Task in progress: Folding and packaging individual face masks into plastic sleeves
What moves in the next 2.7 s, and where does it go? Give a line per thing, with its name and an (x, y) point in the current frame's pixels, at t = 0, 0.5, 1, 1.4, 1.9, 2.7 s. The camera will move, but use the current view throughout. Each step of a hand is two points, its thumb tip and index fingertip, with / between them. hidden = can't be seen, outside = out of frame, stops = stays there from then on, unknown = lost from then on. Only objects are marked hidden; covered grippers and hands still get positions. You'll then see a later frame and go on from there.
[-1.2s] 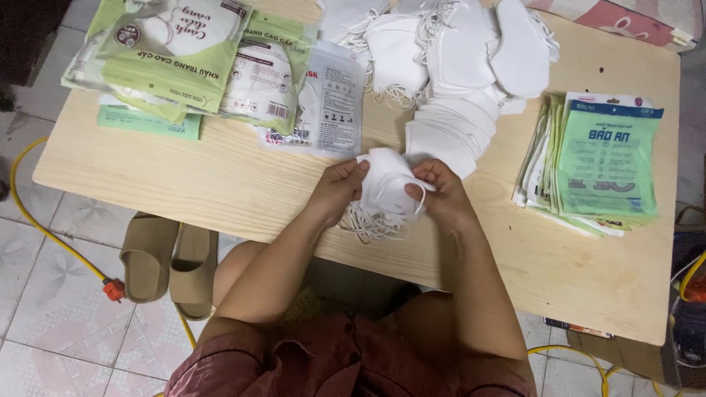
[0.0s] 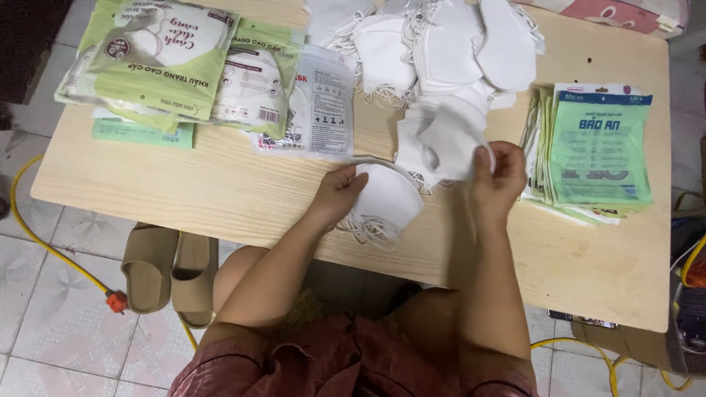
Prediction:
white folded face mask: (452, 143) (385, 186) hidden hidden hidden hidden
white folded face mask: hidden (428, 143) (426, 147) (435, 145) (391, 186) hidden
left hand: (360, 178)/(367, 176) (364, 169)/(371, 164) (366, 182)/(370, 161) (367, 186)/(380, 177) (372, 170)/(379, 178) (370, 178)/(376, 164)
right hand: (481, 148)/(488, 145) (409, 179)/(416, 173) (436, 164)/(457, 144) (465, 151)/(471, 148) (420, 176)/(422, 174) (453, 155)/(456, 144)

